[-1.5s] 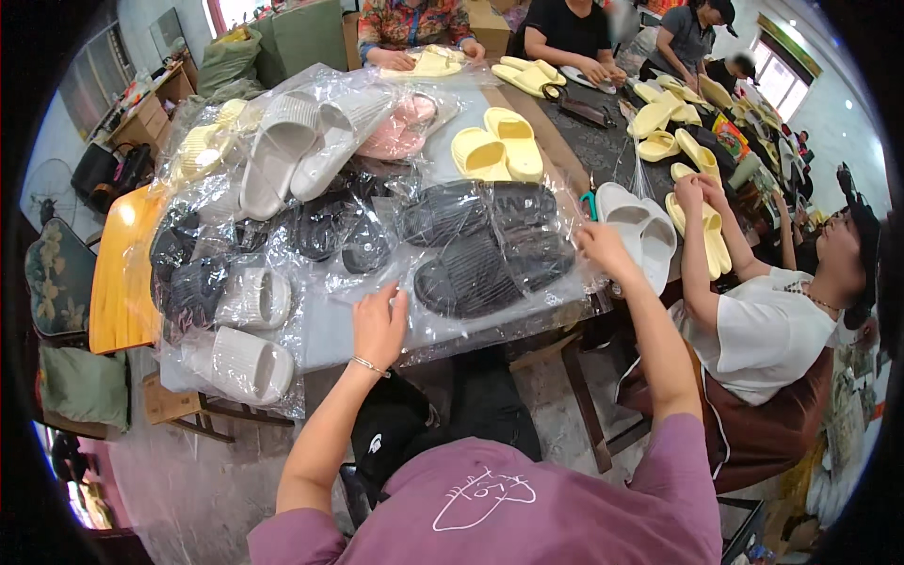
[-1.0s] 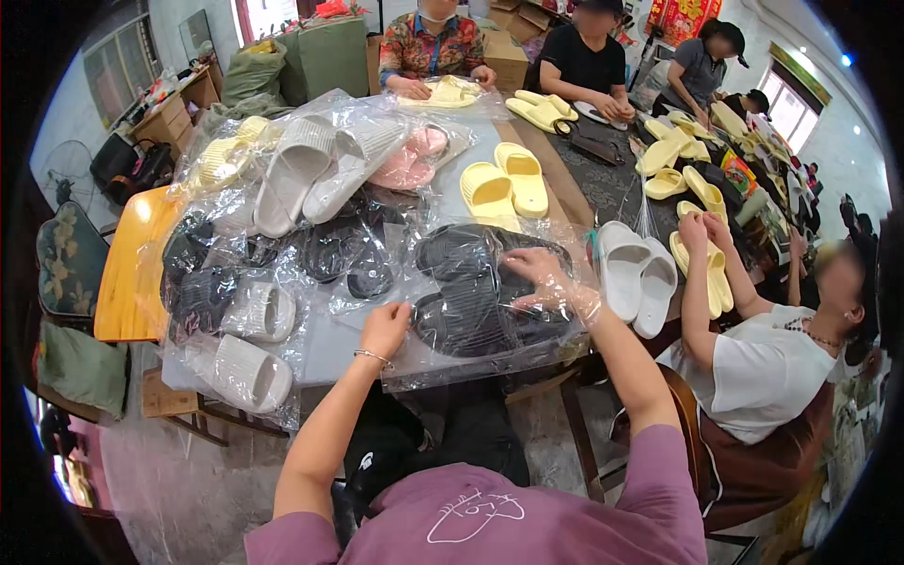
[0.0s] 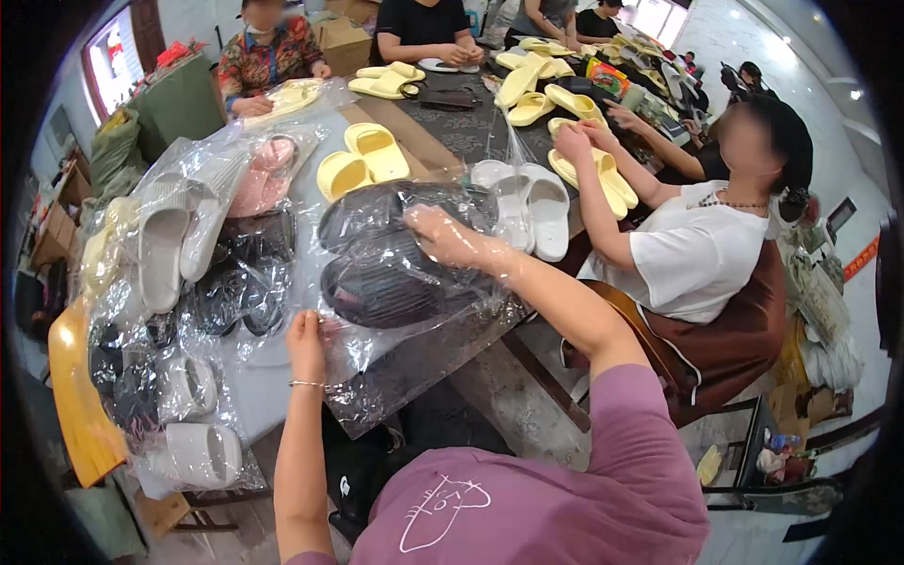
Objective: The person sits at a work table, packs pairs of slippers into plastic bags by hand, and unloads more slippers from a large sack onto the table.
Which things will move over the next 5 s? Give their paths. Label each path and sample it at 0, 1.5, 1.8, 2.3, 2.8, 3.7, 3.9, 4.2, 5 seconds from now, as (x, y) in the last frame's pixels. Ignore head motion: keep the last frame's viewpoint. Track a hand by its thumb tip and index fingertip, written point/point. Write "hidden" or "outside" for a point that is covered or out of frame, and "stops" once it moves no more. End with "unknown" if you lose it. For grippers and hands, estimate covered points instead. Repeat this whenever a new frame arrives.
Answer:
pair of black slippers: (403, 254) (542, 220) (423, 296) (420, 305) (457, 234) (424, 267) (425, 266) (392, 276) (407, 286)
clear plastic bag: (407, 290) (379, 325) (346, 339) (331, 339) (341, 302) (359, 291) (364, 288) (397, 262) (397, 262)
left hand: (309, 308)/(319, 323) (314, 343)/(309, 341) (324, 336)/(314, 336) (310, 331)/(281, 324) (263, 270)/(270, 273) (352, 387)/(355, 358) (331, 376)/(345, 358) (310, 371)/(315, 356) (314, 320)/(305, 287)
right hand: (418, 241)/(408, 229) (571, 176)/(546, 160) (444, 276)/(434, 259) (441, 303)/(432, 285) (500, 231)/(493, 212) (416, 259)/(425, 238) (420, 255)/(426, 236) (396, 278)/(392, 256) (392, 290)/(388, 266)

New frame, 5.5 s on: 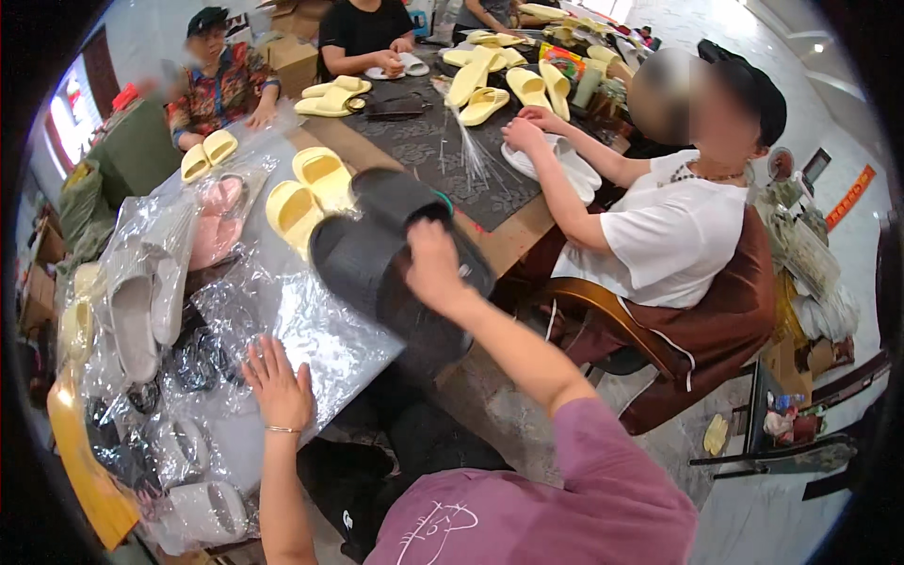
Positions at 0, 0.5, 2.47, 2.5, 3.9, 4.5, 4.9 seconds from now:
pair of black slippers: (398, 266) (468, 205) hidden hidden hidden (488, 216) (488, 216)
pair of yellow slippers: (311, 198) (311, 198) (452, 179) (437, 180) (408, 185) stops
pair of light gray slippers: (148, 294) (148, 294) (148, 294) (148, 294) (334, 306) (339, 295) (323, 313)
clear plastic bag: (151, 288) (151, 288) (151, 288) (151, 288) (312, 318) (320, 311) (314, 322)
right hand: (402, 257)/(409, 240) (475, 181)/(487, 169) (398, 158)/(407, 134) (368, 158)/(380, 136) (300, 211)/(296, 201) (404, 222)/(389, 229) (346, 306)/(320, 296)

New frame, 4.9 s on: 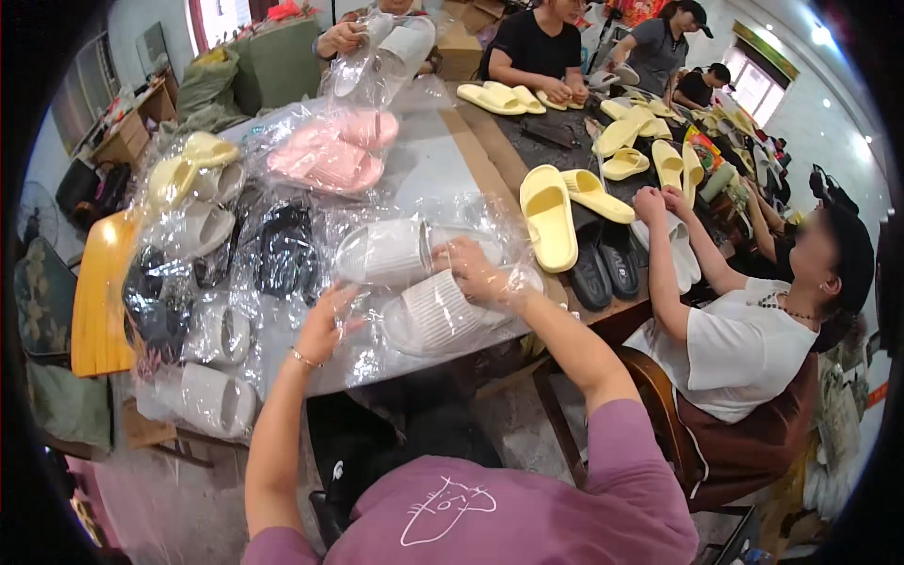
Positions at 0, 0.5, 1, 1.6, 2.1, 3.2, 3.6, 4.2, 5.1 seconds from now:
pair of light gray slippers: (431, 280) (435, 278) (559, 232) (438, 278) (464, 270) (473, 279) (474, 285) (471, 272) (520, 198)
clear plastic bag: (424, 282) (427, 287) (431, 275) (421, 284) (434, 300) (428, 293) (446, 303) (427, 303) (438, 302)
left hand: (356, 319)/(356, 290) (349, 287)/(353, 285) (317, 288)/(323, 293) (322, 286)/(326, 294) (339, 315)/(338, 322) (378, 354)/(372, 319) (354, 348)/(371, 325) (370, 361)/(381, 339) (363, 297)/(348, 252)
right hand: (452, 284)/(434, 264) (442, 276)/(429, 260) (562, 217)/(555, 203) (442, 267)/(446, 253) (460, 255)/(470, 244) (474, 263)/(481, 253) (469, 268)/(473, 259) (481, 257)/(485, 245) (532, 201)/(532, 183)

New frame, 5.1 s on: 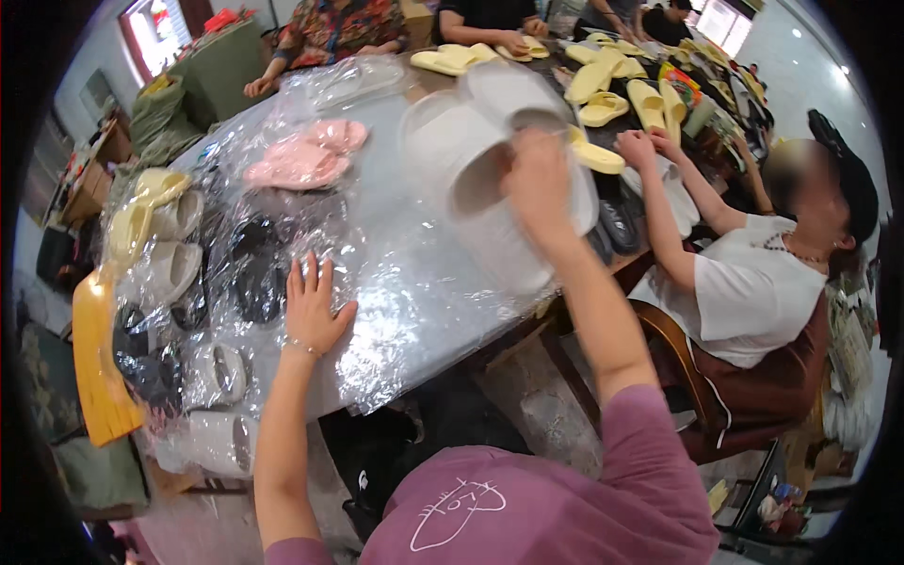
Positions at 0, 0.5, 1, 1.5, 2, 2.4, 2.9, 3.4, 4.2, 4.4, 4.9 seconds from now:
pair of light gray slippers: (497, 169) (569, 152) (582, 149) stops
clear plastic bag: (431, 304) (431, 304) (431, 304) (439, 253) (407, 292) (440, 280) (440, 280) (440, 280) hidden hidden hidden
pair of black slippers: (263, 266) (263, 266) (263, 266) (268, 253) (269, 188) (331, 240) (330, 267) stops
clear plastic bag: (275, 263) (275, 263) (275, 263) (281, 248) (277, 187) (330, 243) (336, 271) (331, 286) (362, 270) stops
left hand: (349, 305)/(323, 261) (343, 308)/(322, 265) (293, 354)/(266, 296) (303, 300)/(301, 275) (218, 166)/(217, 167) (307, 258)/(305, 257) (313, 359)/(283, 332) (302, 367)/(284, 343) (326, 363)/(296, 339) stops
right hand: (511, 171)/(507, 150) (568, 140)/(581, 142) (429, 374)/(394, 338) (474, 319)/(467, 302) (442, 360)/(427, 356) (349, 385)/(342, 369) (365, 325)/(385, 322) (396, 296)/(396, 298) (438, 290)/(464, 290) (439, 259)/(472, 235) (433, 224)/(420, 216)

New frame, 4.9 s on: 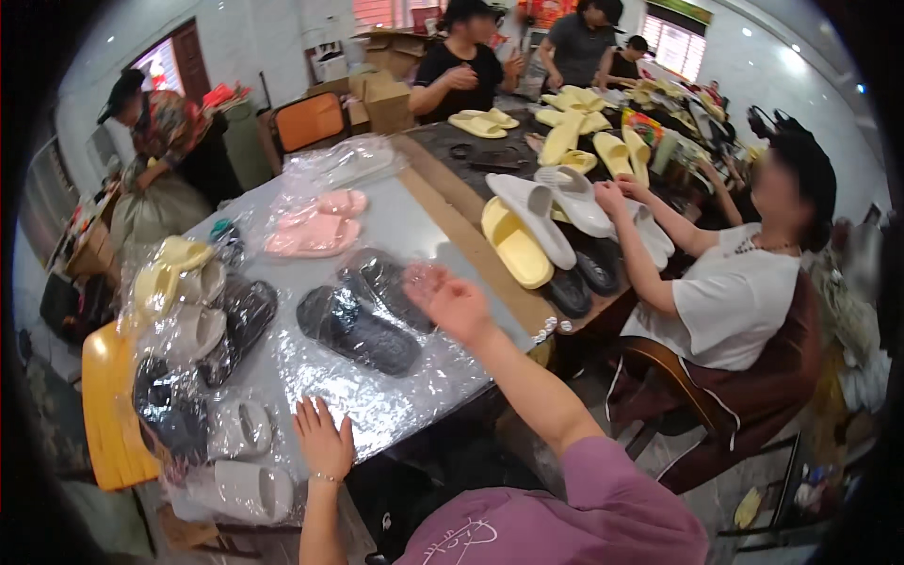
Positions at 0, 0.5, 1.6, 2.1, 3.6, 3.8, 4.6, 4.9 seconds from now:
pair of black slippers: (367, 311) (381, 307) (400, 351) (544, 246) (433, 235) (457, 218) (449, 217) (449, 217)
clear plastic bag: (374, 325) (402, 331) (403, 359) (388, 356) (395, 348) stops
pair of yellow slippers: (169, 274) (169, 274) (169, 274) (169, 274) (169, 274) (169, 274) (157, 278) (189, 268)
clear plastic bag: (167, 278) (167, 278) (167, 278) (167, 278) (167, 278) (167, 278) (161, 279) (195, 270)
left hand: (347, 423)/(317, 400) (344, 419)/(316, 393) (314, 374)/(327, 380) (287, 401)/(292, 401) (337, 353)/(312, 329) (340, 353)/(316, 329) (167, 306)/(156, 284) (168, 307)/(169, 291)
right hand: (434, 288)/(422, 281) (364, 308)/(370, 290) (400, 342)/(387, 333) (572, 233)/(566, 207) (433, 220)/(440, 214) (448, 217)/(463, 206) (390, 393)/(379, 374) (376, 378)/(371, 371)

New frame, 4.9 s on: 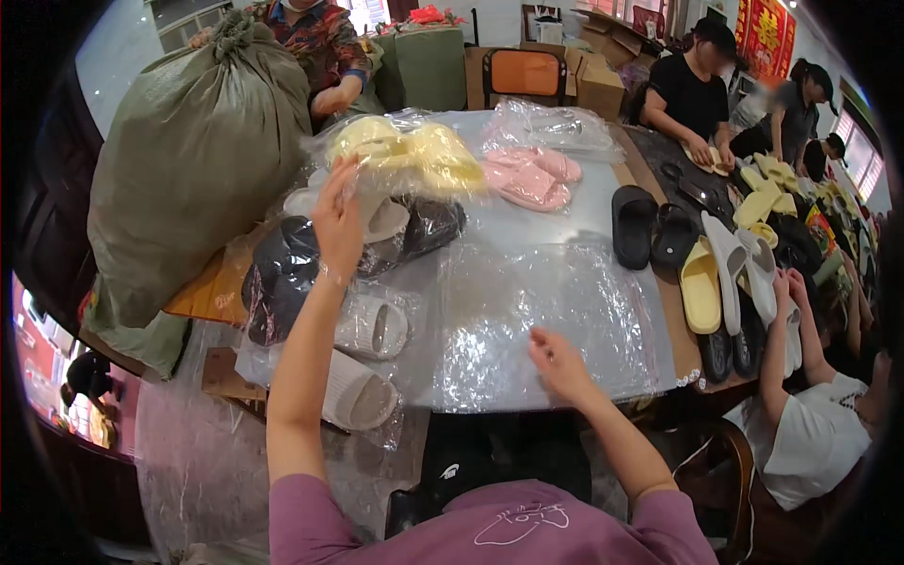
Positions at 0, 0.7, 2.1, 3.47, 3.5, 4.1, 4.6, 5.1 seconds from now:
pair of yellow slippers: (405, 155) (536, 322) (536, 335) (607, 327) (613, 329) (607, 328) (564, 340) (666, 223)
clear plastic bag: (403, 160) (547, 345) (554, 347) (551, 355) (557, 352) (550, 349) (558, 347) (558, 347)
left hand: (354, 183)/(361, 168) (427, 280)/(441, 289) (464, 315)/(469, 323) (475, 359)/(466, 326) (480, 357)/(472, 324) (472, 281)/(467, 271) (488, 358)/(483, 322) (493, 360)/(488, 323)
right hand: (535, 346)/(528, 335) (597, 374)/(585, 375) (536, 342)/(537, 312) (594, 323)/(603, 323) (602, 322)/(615, 318) (603, 326)/(619, 317) (562, 335)/(574, 325) (669, 221)/(678, 216)

